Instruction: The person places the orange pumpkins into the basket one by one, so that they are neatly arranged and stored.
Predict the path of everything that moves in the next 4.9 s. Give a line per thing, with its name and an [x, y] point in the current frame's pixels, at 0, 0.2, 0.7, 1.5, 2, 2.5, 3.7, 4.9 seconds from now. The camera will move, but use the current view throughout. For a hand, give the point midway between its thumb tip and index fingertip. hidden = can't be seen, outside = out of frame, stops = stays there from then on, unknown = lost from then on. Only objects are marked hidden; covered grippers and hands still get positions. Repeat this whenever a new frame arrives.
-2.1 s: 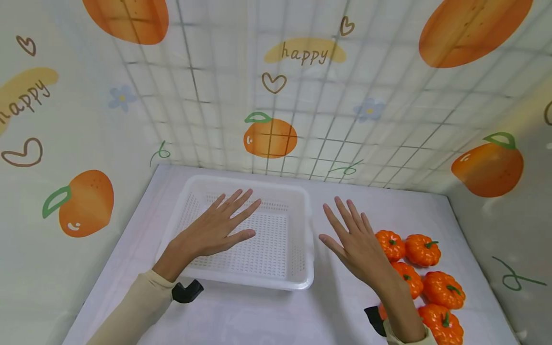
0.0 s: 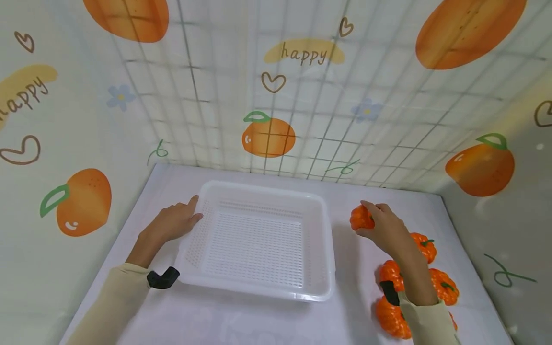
white plastic basket: [259, 241] [267, 245] [280, 251] [286, 252] stops
small orange pumpkin: [364, 219] [350, 210] [292, 210] [255, 228] stops
left hand: [219, 205] [225, 208] [239, 212] [245, 215] stops
right hand: [372, 215] [360, 207] [306, 209] [268, 228] [265, 227] [266, 225] [385, 210] [421, 238]

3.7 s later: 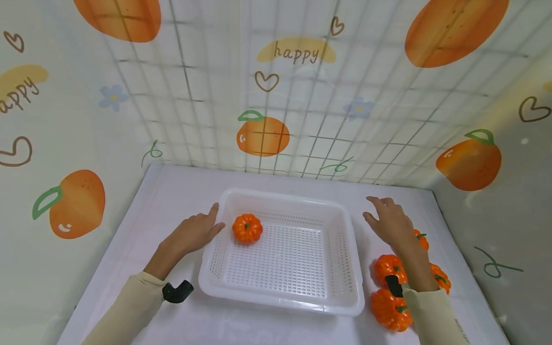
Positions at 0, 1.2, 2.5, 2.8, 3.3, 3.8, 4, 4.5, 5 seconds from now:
small orange pumpkin: [416, 242] [408, 243] [375, 201] [359, 194] [330, 195] [295, 213] [288, 220] [283, 226] [281, 230]
right hand: [379, 206] [414, 234] [382, 197] [366, 190] [338, 193] [305, 215] [297, 221] [292, 227] [289, 232]

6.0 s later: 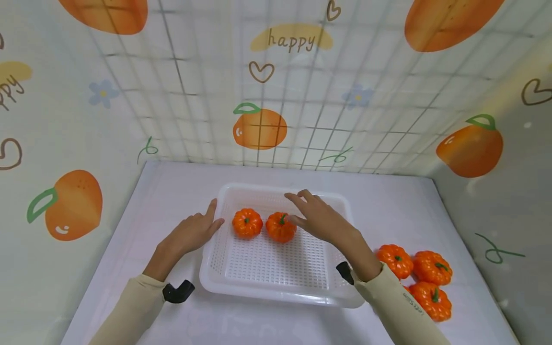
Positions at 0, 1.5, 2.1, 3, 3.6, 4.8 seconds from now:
small orange pumpkin: [395, 262] [395, 262] [391, 260] [391, 253] [382, 236] [342, 209]
right hand: [304, 207] [393, 239] [394, 253] [393, 247] [388, 232] [351, 207]

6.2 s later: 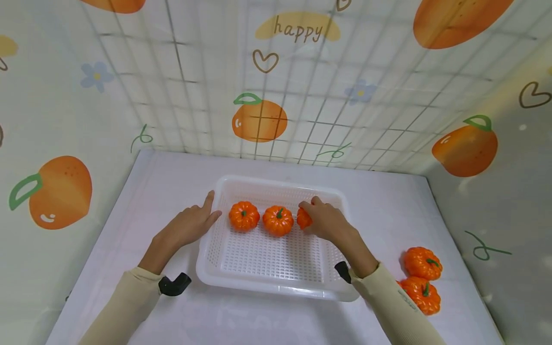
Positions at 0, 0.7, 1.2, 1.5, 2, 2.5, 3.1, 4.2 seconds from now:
right hand: [319, 218] [316, 224] [314, 223] [315, 221] [334, 208] [392, 209] [422, 238] [422, 252]

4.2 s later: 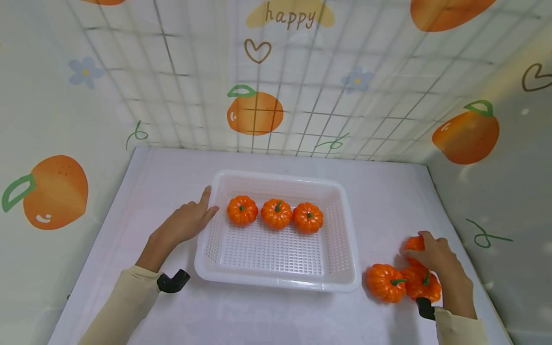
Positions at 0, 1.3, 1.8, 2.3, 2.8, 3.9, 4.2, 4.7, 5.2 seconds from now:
small orange pumpkin: [421, 251] [412, 232] [387, 205] [341, 194] [294, 201] [252, 230] [250, 234] [240, 240] [240, 241]
right hand: [423, 242] [417, 225] [391, 203] [348, 191] [305, 201] [263, 234] [260, 236] [251, 245] [251, 248]

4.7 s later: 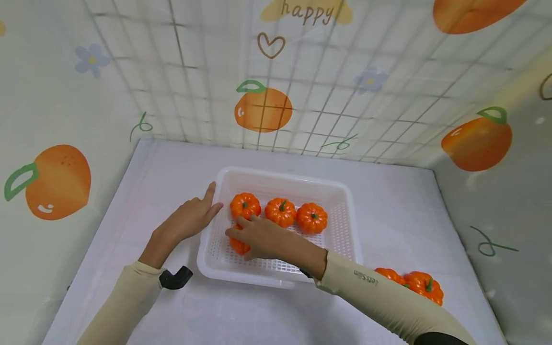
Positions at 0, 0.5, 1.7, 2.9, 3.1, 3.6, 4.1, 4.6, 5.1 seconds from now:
small orange pumpkin: [390, 281] [390, 281] [390, 281] [390, 281] [390, 281] [388, 284] [390, 279] [394, 266] [393, 246]
right hand: [255, 244] [255, 247] [303, 216] [392, 265] [390, 269] [388, 278] [391, 272] [396, 259] [394, 246]

